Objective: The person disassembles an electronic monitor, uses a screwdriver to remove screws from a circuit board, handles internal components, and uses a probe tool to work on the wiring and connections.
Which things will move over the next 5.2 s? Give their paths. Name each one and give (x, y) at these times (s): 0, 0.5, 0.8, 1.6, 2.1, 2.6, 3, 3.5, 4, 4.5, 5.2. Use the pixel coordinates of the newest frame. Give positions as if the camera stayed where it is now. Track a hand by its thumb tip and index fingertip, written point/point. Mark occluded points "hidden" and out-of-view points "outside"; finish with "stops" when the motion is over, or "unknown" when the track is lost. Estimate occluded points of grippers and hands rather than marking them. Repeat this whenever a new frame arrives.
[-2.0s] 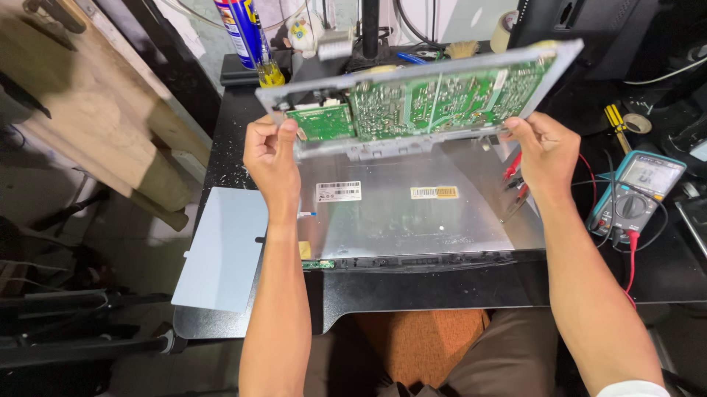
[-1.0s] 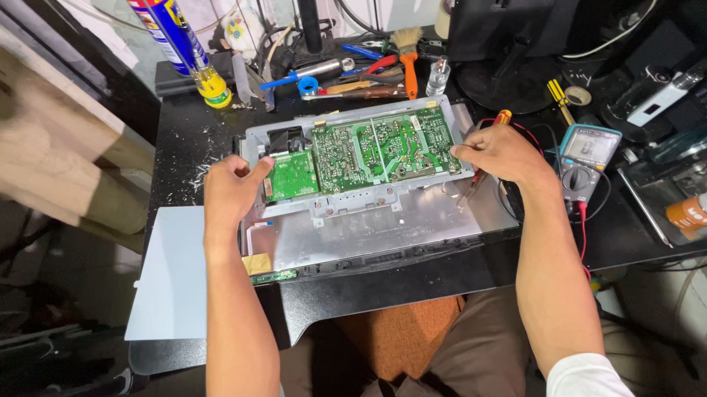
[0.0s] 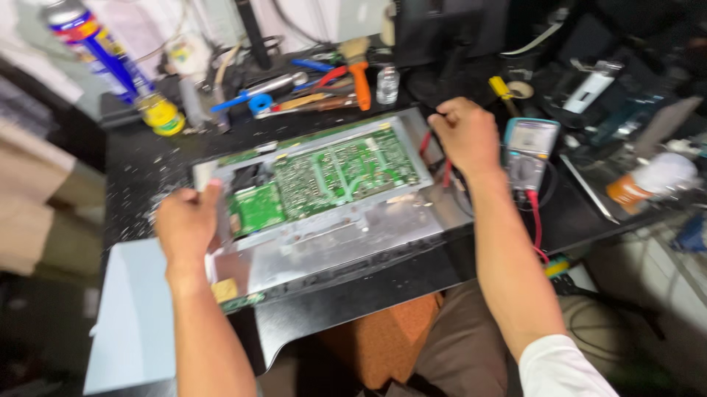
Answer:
metal chassis with green circuit boards: (320, 185) (335, 183) (329, 186) (320, 188) (313, 192) stops
red and yellow screwdriver: hidden hidden (452, 111) (202, 110) (171, 149) (179, 138) (263, 125) (300, 134) stops
left hand: (217, 185)/(207, 207) (263, 171)/(254, 176) (235, 173)/(229, 179) (219, 185)/(218, 176) (216, 184)/(214, 177) (215, 181)/(211, 175) (209, 172)/(185, 160) (232, 180)/(217, 164) (230, 178)/(226, 167) stops
right hand: (431, 118)/(442, 115) (434, 135)/(448, 110) (442, 114)/(456, 89) (207, 113)/(214, 71) (178, 153)/(182, 130) (188, 145)/(197, 121) (274, 129)/(289, 104) (311, 130)/(324, 107) (311, 128)/(324, 103) (311, 128)/(326, 94) (312, 130)/(327, 97)

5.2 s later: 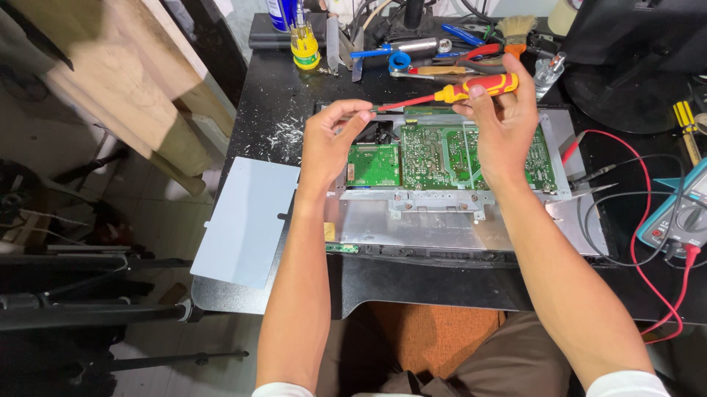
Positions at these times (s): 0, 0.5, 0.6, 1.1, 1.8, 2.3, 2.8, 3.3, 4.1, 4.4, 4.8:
red and yellow screwdriver: (457, 93) (449, 97) (435, 96) (369, 81) (352, 82) (352, 86) (353, 90) (350, 92) (354, 91) (356, 90) (352, 84)
left hand: (368, 114)/(370, 105) (337, 114)/(338, 99) (340, 122)/(342, 107) stops
right hand: (477, 89)/(506, 57) (462, 94)/(505, 69) (441, 97)/(485, 65) (365, 82)/(384, 25) (360, 56)/(361, 35) (341, 70)/(354, 39) (352, 76)/(369, 47) (349, 79)/(356, 52) (354, 74)/(367, 49) stops

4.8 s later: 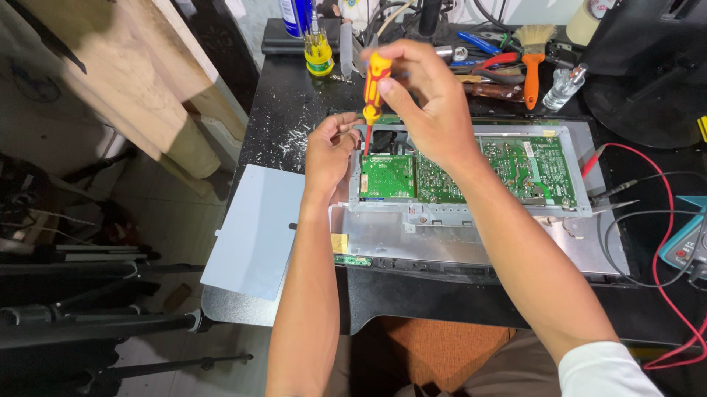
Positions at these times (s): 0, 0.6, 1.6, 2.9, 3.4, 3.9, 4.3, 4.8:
metal chassis with green circuit boards: (471, 171) (471, 172) (471, 173) (456, 179) (456, 178) (464, 183) (461, 182) (467, 163)
red and yellow screwdriver: (373, 99) (370, 102) (359, 104) (639, 65) (706, 139) outside outside outside
left hand: (357, 132)/(357, 118) (357, 132)/(358, 117) (358, 132)/(360, 119) (363, 125)/(362, 117) (366, 131)/(364, 120) (367, 133)/(358, 122) (372, 142)/(360, 127) (363, 125)/(355, 108)
right hand: (380, 90)/(389, 62) (376, 94)/(391, 59) (355, 102)/(370, 60) (539, 40)/(563, 12) (627, 149)/(647, 126) (599, 138)/(606, 136) (569, 146)/(580, 144) (615, 125)/(609, 117)

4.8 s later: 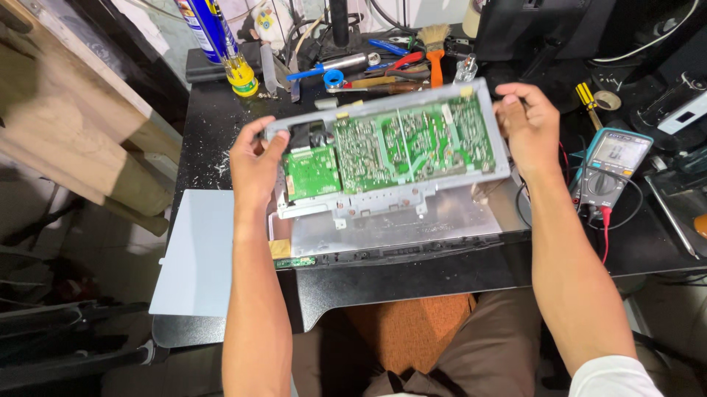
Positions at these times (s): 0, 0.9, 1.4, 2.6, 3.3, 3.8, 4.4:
metal chassis with green circuit boards: (387, 152) (400, 110) (422, 98) (546, 55) (374, 170) (366, 180) (358, 184)
left hand: (284, 134)/(275, 119) (278, 128)/(286, 129) (307, 127)/(311, 125) (325, 129)/(337, 123) (256, 117)/(310, 123) (261, 122)/(303, 125) (259, 126)/(300, 127)
right hand: (503, 98)/(497, 92) (570, 93)/(476, 91) (472, 117)/(475, 87) (541, 98)/(581, 77) (377, 201)/(358, 173) (354, 222)/(342, 185) (480, 147)/(480, 139)

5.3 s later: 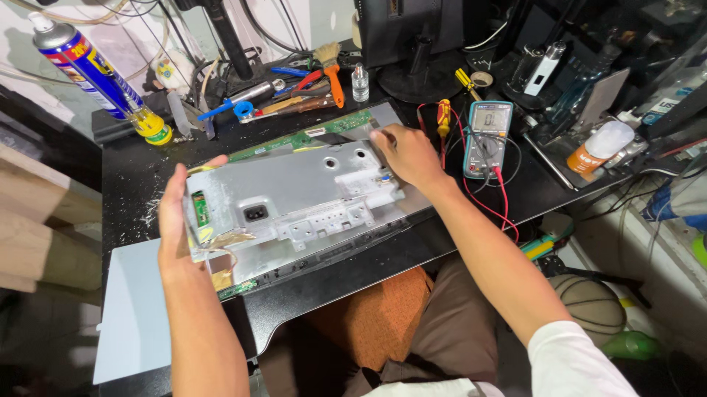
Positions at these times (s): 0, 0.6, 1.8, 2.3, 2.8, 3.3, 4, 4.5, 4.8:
metal chassis with green circuit boards: (293, 193) (304, 200) (321, 205) stops
left hand: (181, 165)/(221, 159) (187, 172)/(210, 179) (210, 195)/(210, 199) (205, 196)/(206, 198) (203, 195)/(204, 197) (203, 197)/(205, 199) (210, 195)/(208, 197) stops
right hand: (374, 136)/(381, 134) (370, 136)/(377, 138) (378, 140)/(380, 134) (371, 141)/(375, 139) (368, 142)/(373, 141) (370, 143)/(374, 142) (369, 151)/(371, 144) stops

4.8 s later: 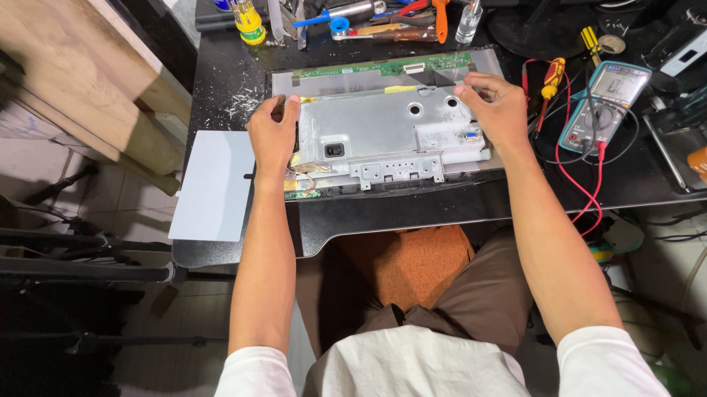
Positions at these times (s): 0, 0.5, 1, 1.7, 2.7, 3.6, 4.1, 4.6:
metal chassis with green circuit boards: (390, 133) (392, 136) (391, 136) (389, 136) (388, 140) (377, 135) stops
left hand: (296, 97)/(284, 98) (288, 97)/(285, 115) (290, 102)/(285, 109) (288, 105)/(284, 110) (273, 103)/(276, 108) (265, 104)/(270, 109) (271, 148)/(271, 141) (273, 153)/(269, 150)
right hand: (459, 91)/(465, 80) (456, 94)/(464, 83) (456, 93)/(465, 85) (459, 87)/(465, 83) (459, 95)/(462, 90) (329, 181)/(304, 111) (325, 171)/(312, 119) (328, 175)/(319, 123)

